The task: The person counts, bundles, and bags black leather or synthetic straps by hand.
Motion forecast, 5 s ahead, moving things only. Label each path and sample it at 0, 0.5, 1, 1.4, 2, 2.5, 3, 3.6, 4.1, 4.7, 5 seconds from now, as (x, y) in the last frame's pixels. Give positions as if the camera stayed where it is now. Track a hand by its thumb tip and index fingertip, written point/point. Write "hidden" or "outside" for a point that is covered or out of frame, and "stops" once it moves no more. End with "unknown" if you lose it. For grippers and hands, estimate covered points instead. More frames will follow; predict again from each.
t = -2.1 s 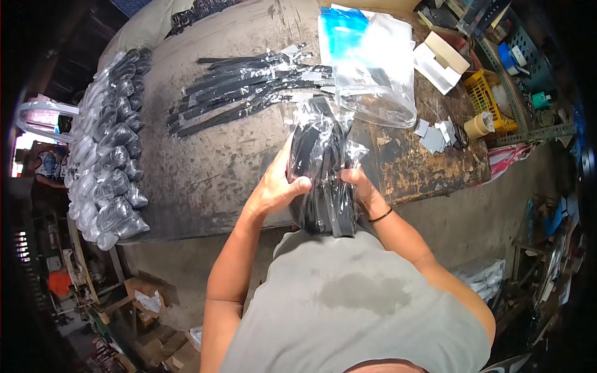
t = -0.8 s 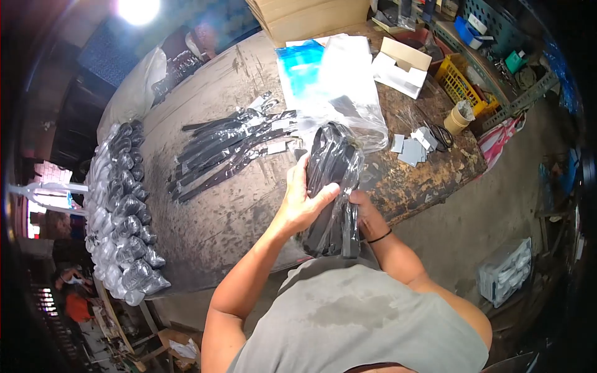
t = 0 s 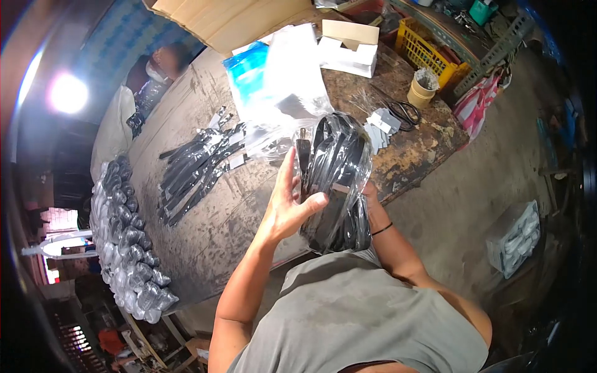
folded bundle of black straps: (336, 184) (359, 185) (330, 179) (334, 164) (322, 155) (315, 154) (303, 164) (269, 166) (231, 210) (231, 210) (227, 205)
clear plastic bag: (287, 107) (289, 106) (304, 112) (322, 129) (318, 145) (319, 155) (317, 169) (259, 171) (241, 185) (263, 172) (241, 182)
left hand: (326, 197)/(292, 154) (283, 137)/(274, 123) (305, 114)/(301, 115) (295, 192)/(288, 184) (296, 203)/(292, 200) (320, 221)/(320, 210) (356, 245)/(359, 234) (175, 183)/(177, 178) (178, 183)/(181, 178) (268, 200)/(247, 184) (231, 170)/(228, 158)
right hand: (362, 182)/(333, 163) (375, 177)/(353, 167) (347, 176)/(330, 174) (355, 164)/(342, 163) (325, 137)/(318, 135) (323, 158)/(318, 153) (348, 230)/(346, 219) (264, 137)/(283, 130) (212, 201)/(192, 156) (208, 185)/(206, 184) (171, 193)/(170, 189)

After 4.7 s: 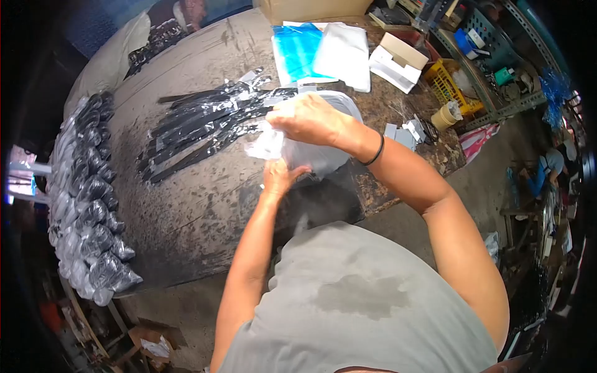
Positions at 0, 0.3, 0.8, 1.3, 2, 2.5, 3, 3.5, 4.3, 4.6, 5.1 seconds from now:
folded bundle of black straps: (319, 154) (312, 153) (283, 164) (304, 163) (365, 198) (315, 251) (285, 285) (274, 291) (316, 252) (322, 252) (378, 251)
clear plastic bag: (315, 140) (305, 139) (259, 107) (243, 126) (325, 141) (418, 241) (326, 294) (318, 299) (386, 284) (283, 292) (89, 76)
left hand: (308, 171)/(285, 149) (296, 123)/(293, 110) (265, 68)/(264, 55) (280, 104)/(247, 99) (340, 114)/(337, 103) (348, 255)/(393, 221) (297, 263)/(321, 206) (234, 333)/(250, 266) (308, 299)/(292, 243) (282, 285)/(287, 248) (57, 82)/(145, 107)
right hand: (286, 125)/(284, 122) (264, 108)/(262, 104) (259, 122)/(266, 52) (223, 98)/(238, 76) (402, 92)/outside (338, 255)/(313, 224) (341, 316)/(316, 311) (327, 313)/(304, 302) (311, 293)/(297, 285) (246, 262)/(219, 252) unknown

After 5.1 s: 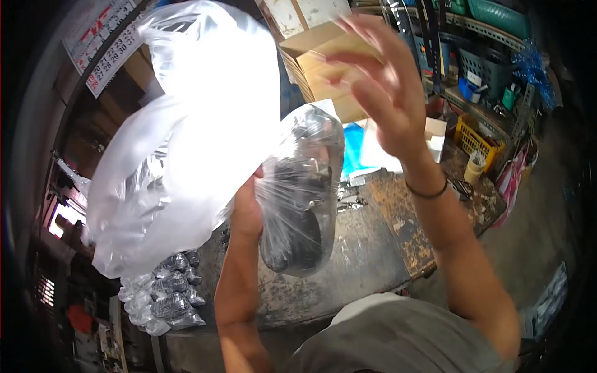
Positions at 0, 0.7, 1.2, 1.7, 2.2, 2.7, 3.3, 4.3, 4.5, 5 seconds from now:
folded bundle of black straps: (300, 191) (307, 169) (305, 155) (275, 216) (276, 217) (275, 219) (306, 180) (341, 265) (344, 271) (340, 268)
clear plastic bag: (243, 163) (290, 120) (276, 115) (264, 179) (259, 189) (271, 209) (300, 177) (339, 265) (343, 270) (339, 265)
left hand: (233, 161)/(258, 176) (276, 115)/(281, 103) (276, 106)/(273, 103) (257, 149)/(264, 144) (207, 153)/(255, 143) (268, 185)/(272, 189) (291, 175)/(295, 175) (326, 256)/(328, 260) (332, 255)/(333, 257) (332, 261)/(332, 260)
right hand: (346, 84)/(348, 23) (357, 141)/(327, 131) (343, 137)/(322, 128) (347, 150)/(351, 162) (245, 165)/(247, 159) (258, 166)/(243, 147) (300, 226)/(298, 238) (333, 251)/(330, 247) (341, 264)/(345, 262) (337, 265)/(336, 262)

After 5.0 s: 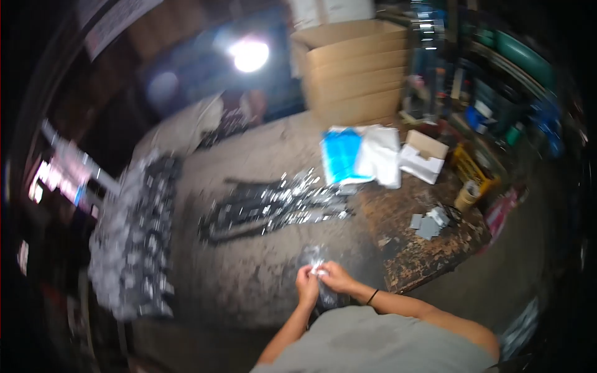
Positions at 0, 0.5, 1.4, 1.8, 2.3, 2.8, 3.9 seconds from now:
folded bundle of black straps: (320, 278) (319, 279) (168, 272) (149, 276) (158, 271) (144, 253) (127, 228)
clear plastic bag: (319, 275) (318, 277) (170, 278) (150, 280) (161, 276) (143, 251) (127, 228)
left hand: (312, 270)/(313, 268) (315, 273)/(314, 270) (159, 339)/(161, 336) (130, 328)/(140, 329) (164, 325)/(159, 322) (137, 239)/(133, 233) (138, 231)/(129, 225)
right hand: (318, 275)/(317, 271) (323, 273)/(322, 271) (190, 317)/(193, 294) (175, 306)/(188, 278) (178, 265)/(196, 247) (165, 279)/(176, 251) (163, 242)/(167, 235)

